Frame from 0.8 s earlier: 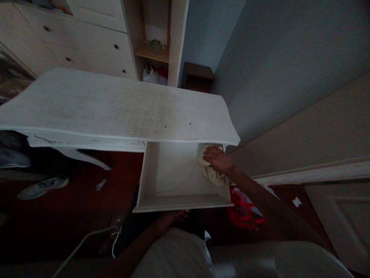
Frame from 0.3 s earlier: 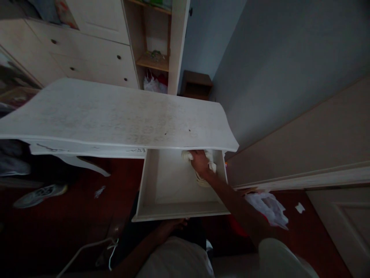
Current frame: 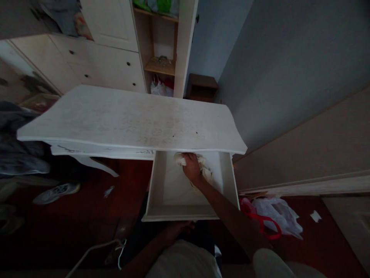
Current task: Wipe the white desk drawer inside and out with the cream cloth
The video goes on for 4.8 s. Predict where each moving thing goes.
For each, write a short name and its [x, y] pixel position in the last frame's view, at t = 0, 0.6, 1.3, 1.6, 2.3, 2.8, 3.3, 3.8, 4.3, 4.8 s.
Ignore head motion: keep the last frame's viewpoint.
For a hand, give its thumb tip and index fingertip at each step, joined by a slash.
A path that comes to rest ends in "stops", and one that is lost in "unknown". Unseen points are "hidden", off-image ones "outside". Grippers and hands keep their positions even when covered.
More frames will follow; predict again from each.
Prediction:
cream cloth: [195, 168] [167, 175] [162, 206] [189, 206] [214, 193] [211, 183] [198, 167] [170, 165] [171, 192] [199, 196]
right hand: [185, 162]/[181, 155] [166, 159]/[168, 153] [166, 218]/[146, 221] [191, 220]/[179, 220] [221, 196]/[217, 183] [213, 183]/[213, 175] [197, 156]/[201, 156] [165, 159]/[166, 152] [165, 197]/[160, 194] [197, 201]/[187, 197]

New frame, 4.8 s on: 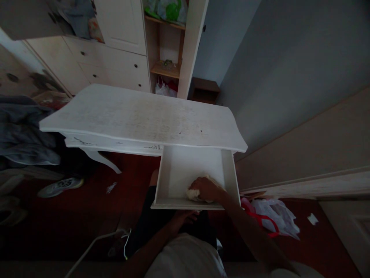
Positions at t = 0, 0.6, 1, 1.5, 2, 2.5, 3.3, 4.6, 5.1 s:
cream cloth: [202, 190] [218, 184] [242, 143] [210, 132] [211, 127] [214, 124] stops
white desk drawer: [197, 178] [196, 179] [195, 179] [194, 180] [194, 179] [194, 179] [196, 175] [195, 152] [193, 151]
left hand: [194, 210]/[197, 213] [194, 209]/[198, 214] [194, 209]/[196, 213] [194, 209]/[196, 212] [194, 209]/[196, 211] [195, 210]/[197, 212] [198, 199]/[200, 202] [194, 150]/[196, 151] [199, 153]/[198, 154]
right hand: [200, 194]/[191, 190] [222, 179]/[221, 167] [255, 130]/[262, 125] [209, 132]/[213, 116] [222, 135]/[216, 123] [219, 134]/[221, 121] stops

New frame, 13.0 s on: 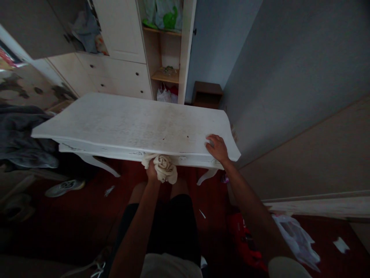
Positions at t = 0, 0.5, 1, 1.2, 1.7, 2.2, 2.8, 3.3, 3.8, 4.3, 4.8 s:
cream cloth: [162, 168] [149, 165] [156, 176] [150, 168] [139, 103] [169, 128] [165, 129] stops
left hand: [156, 157]/[160, 158] [143, 157]/[144, 157] [157, 166]/[155, 165] [150, 160]/[147, 158] [142, 100]/[141, 97] [170, 125]/[161, 110] [132, 122]/[135, 120] stops
right hand: [207, 143]/[205, 139] [207, 144]/[205, 139] [207, 143]/[205, 139] [207, 144]/[205, 138] [207, 143]/[205, 138] [207, 143]/[206, 138] [207, 143]/[206, 139] [210, 143]/[208, 139] [210, 143]/[208, 138] [205, 160]/[201, 162] [184, 156]/[178, 159]

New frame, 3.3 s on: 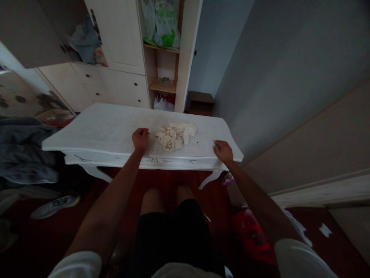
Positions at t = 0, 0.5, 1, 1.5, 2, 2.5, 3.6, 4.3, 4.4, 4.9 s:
white desk drawer: [193, 162] [193, 162] [193, 162] [193, 162] [194, 163] [197, 172] [195, 191] [193, 190] stops
left hand: [146, 132]/[148, 130] [146, 132]/[149, 130] [146, 132]/[148, 131] [147, 132]/[149, 131] [146, 133]/[149, 131] [146, 132]/[149, 131] [147, 132]/[148, 131] [158, 123]/[156, 124] [170, 122]/[163, 119] [189, 138]/[189, 131]
right hand: [217, 147]/[214, 143] [216, 147]/[214, 143] [217, 162]/[212, 164] [194, 160]/[189, 163] [194, 162]/[192, 166] [198, 183]/[194, 189] [197, 220]/[190, 230] [198, 220]/[190, 227] [197, 220]/[190, 227] [197, 222]/[190, 224]

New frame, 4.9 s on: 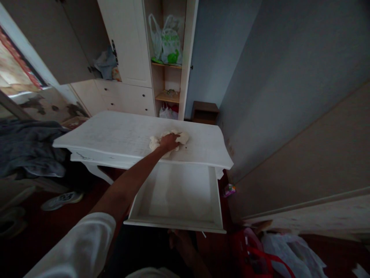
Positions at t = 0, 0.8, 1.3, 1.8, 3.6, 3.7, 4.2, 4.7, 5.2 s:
cream cloth: [169, 142] [165, 181] [162, 177] [169, 178] [187, 206] [185, 207] [159, 204] [160, 204] [162, 183]
left hand: [179, 143]/[180, 137] [173, 192]/[166, 181] [171, 173]/[167, 168] [185, 168]/[183, 165] [207, 218]/[205, 215] [205, 219]/[203, 214] [168, 212]/[168, 197] [164, 213]/[165, 198] [166, 188]/[168, 176]

